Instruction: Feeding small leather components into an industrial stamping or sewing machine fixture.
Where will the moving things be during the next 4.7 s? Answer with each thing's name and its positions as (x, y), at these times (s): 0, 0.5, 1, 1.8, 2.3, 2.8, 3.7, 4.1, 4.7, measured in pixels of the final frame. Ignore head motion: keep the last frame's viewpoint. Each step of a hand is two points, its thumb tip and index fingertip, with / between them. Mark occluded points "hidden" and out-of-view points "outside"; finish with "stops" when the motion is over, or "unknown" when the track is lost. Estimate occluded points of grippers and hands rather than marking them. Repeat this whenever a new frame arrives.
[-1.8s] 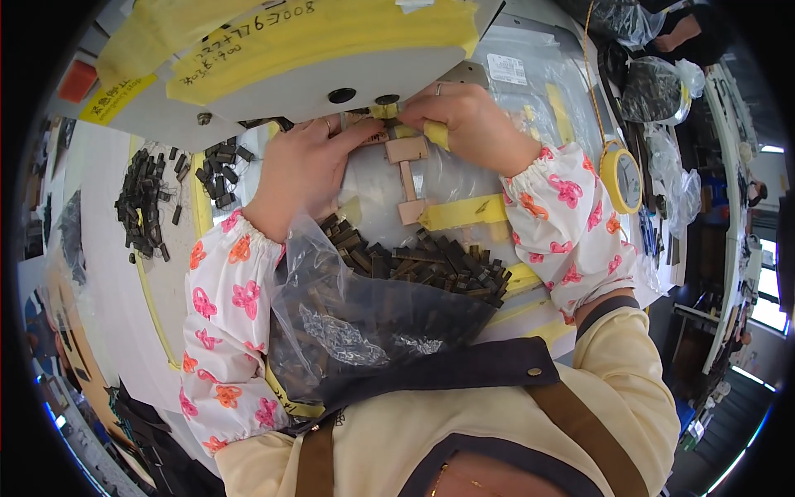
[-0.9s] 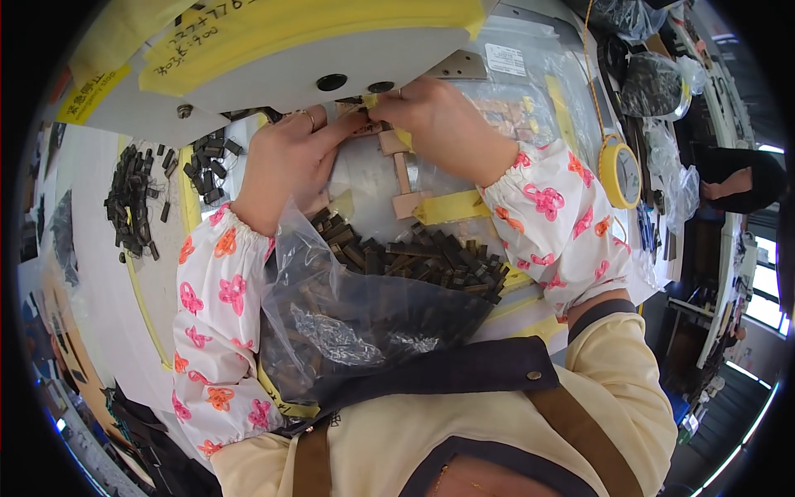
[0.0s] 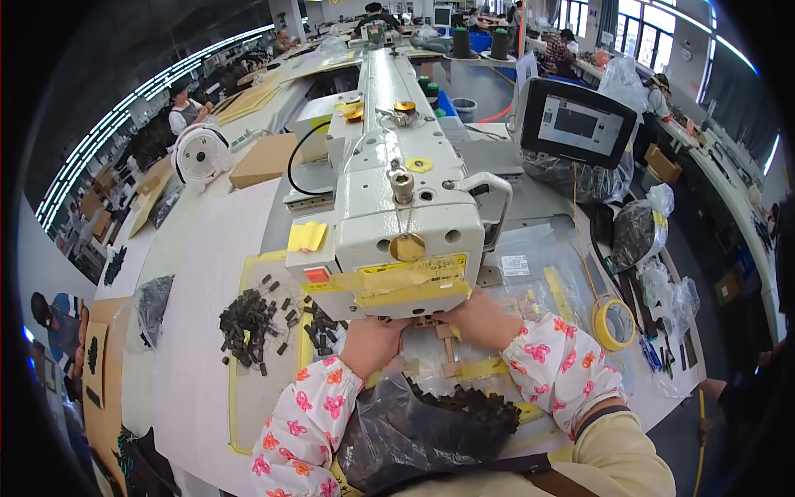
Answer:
dark leather strip: (426, 322) (422, 310) (420, 304) hidden hidden hidden hidden hidden hidden
left hand: (397, 330)/(412, 317) (395, 319)/(411, 307) (378, 314)/(380, 307) (400, 317)/(403, 308) (390, 314)/(400, 304) (402, 314)/(400, 309) (412, 322)/(411, 321) (409, 315)/(411, 307) (403, 315)/(411, 308)
right hand: (445, 318)/(434, 315) (450, 311)/(432, 307) (454, 311)/(437, 304) (429, 399)/(423, 392) (430, 404)/(422, 396) (433, 406)/(429, 397) (447, 322)/(445, 312) (455, 313)/(451, 306) (462, 311)/(454, 307)

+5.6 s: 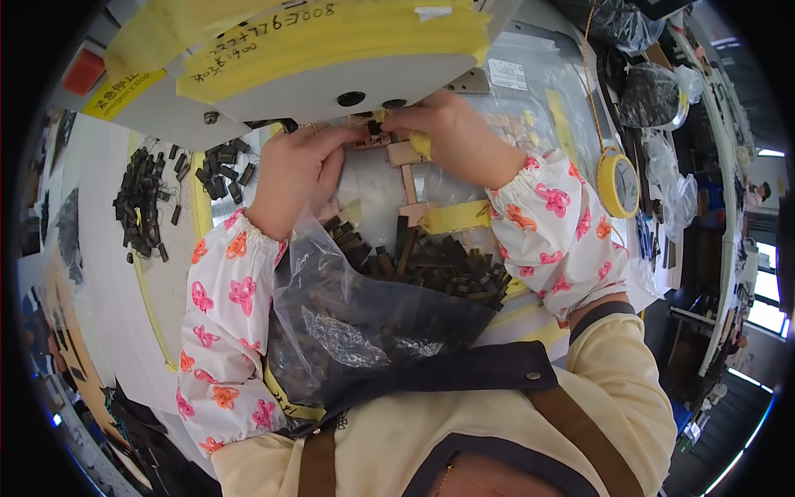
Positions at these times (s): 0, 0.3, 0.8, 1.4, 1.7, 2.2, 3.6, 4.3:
left hand: (334, 147)/(361, 133) (339, 148)/(363, 136) (332, 144)/(358, 127) (329, 149)/(362, 129) (334, 148)/(366, 129) (324, 151)/(350, 128) (331, 145)/(361, 126) (319, 144)/(352, 125)

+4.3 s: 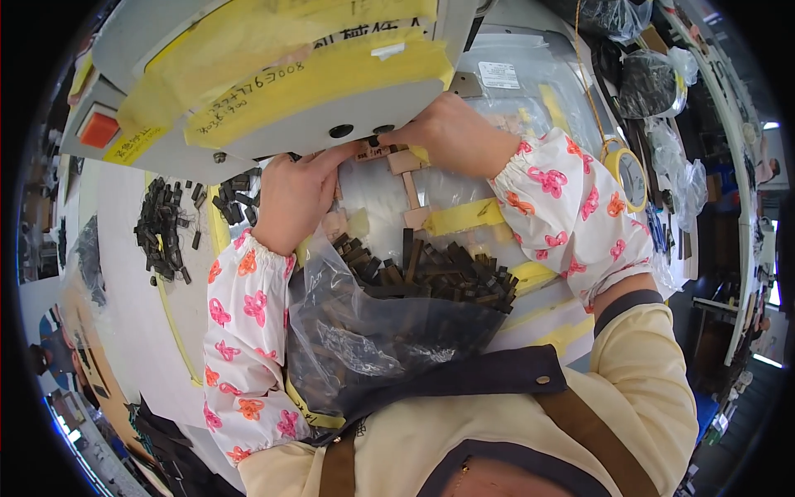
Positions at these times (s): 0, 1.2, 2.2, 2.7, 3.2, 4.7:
dark leather strip: hidden hidden (404, 155) (385, 145) (387, 146) (376, 145)
left hand: (325, 165)/(354, 145) (302, 162)/(311, 149) (336, 146)/(341, 135) (335, 155)/(339, 143) (343, 168)/(371, 151) (332, 166)/(354, 147)
right hand: (407, 143)/(391, 141) (406, 145)/(385, 137) (431, 169)/(425, 161) (426, 144)/(406, 139) (407, 148)/(387, 137) (407, 146)/(391, 144)

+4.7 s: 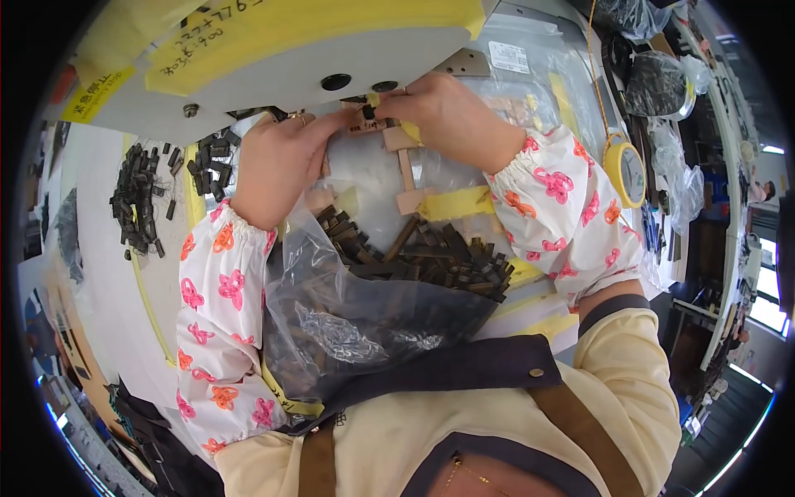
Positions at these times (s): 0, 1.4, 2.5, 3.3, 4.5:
dark leather strip: (401, 237) (396, 241) (382, 116) (379, 112) (369, 113)
left hand: (319, 132)/(345, 113) (281, 127)/(295, 113) (334, 122)/(335, 106) (335, 126)/(335, 111) (327, 135)/(355, 120)
right hand: (402, 116)/(385, 112) (408, 210)/(401, 200) (409, 119)/(400, 109) (427, 116)/(409, 108) (404, 119)/(391, 114)

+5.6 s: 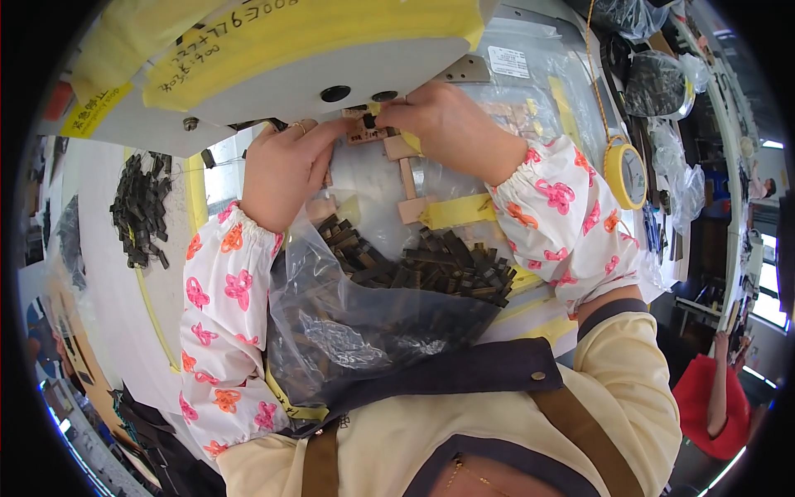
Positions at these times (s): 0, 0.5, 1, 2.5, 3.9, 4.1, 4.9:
left hand: (324, 143)/(345, 127) (324, 135)/(345, 120) (320, 135)/(344, 123) (330, 121)/(332, 106) (330, 147)/(359, 127) stops
right hand: (402, 128)/(391, 124) (399, 118)/(386, 117) (405, 116)/(381, 118) (419, 127)/(407, 115) (399, 126)/(384, 119) (398, 125)/(385, 118) (407, 123)/(385, 121)

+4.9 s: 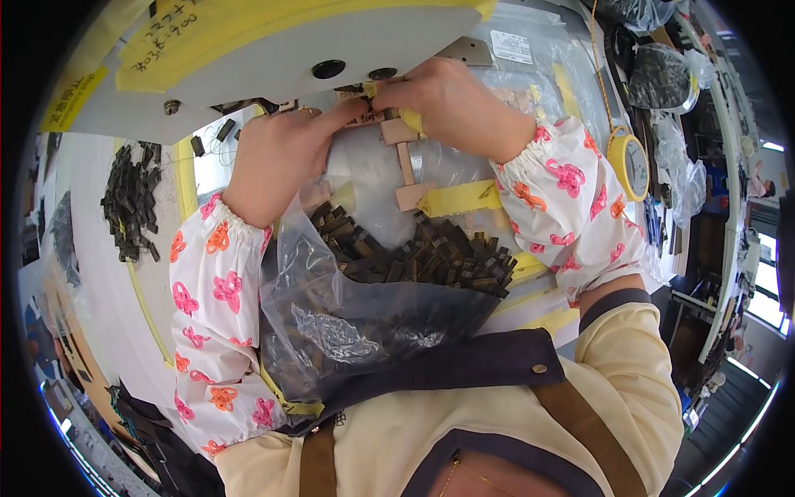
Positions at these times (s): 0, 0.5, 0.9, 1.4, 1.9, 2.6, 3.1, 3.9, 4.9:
dark leather strip: hidden hidden hidden hidden (422, 229) (391, 93) (378, 104) (367, 105) (367, 104)
left hand: (324, 131)/(357, 108) (312, 118)/(341, 102) (309, 117)/(339, 101) (316, 118)/(339, 100) (222, 143)/(227, 128) (332, 104)/(334, 86) (306, 111)/(319, 99) (328, 124)/(348, 113) (317, 126)/(346, 102)
right hand: (407, 108)/(384, 106) (402, 97)/(379, 97) (405, 91)/(380, 94) (409, 98)/(382, 95) (433, 221)/(428, 208) (422, 91)/(420, 76) (427, 105)/(410, 100) (403, 109)/(387, 105) (404, 107)/(386, 105)

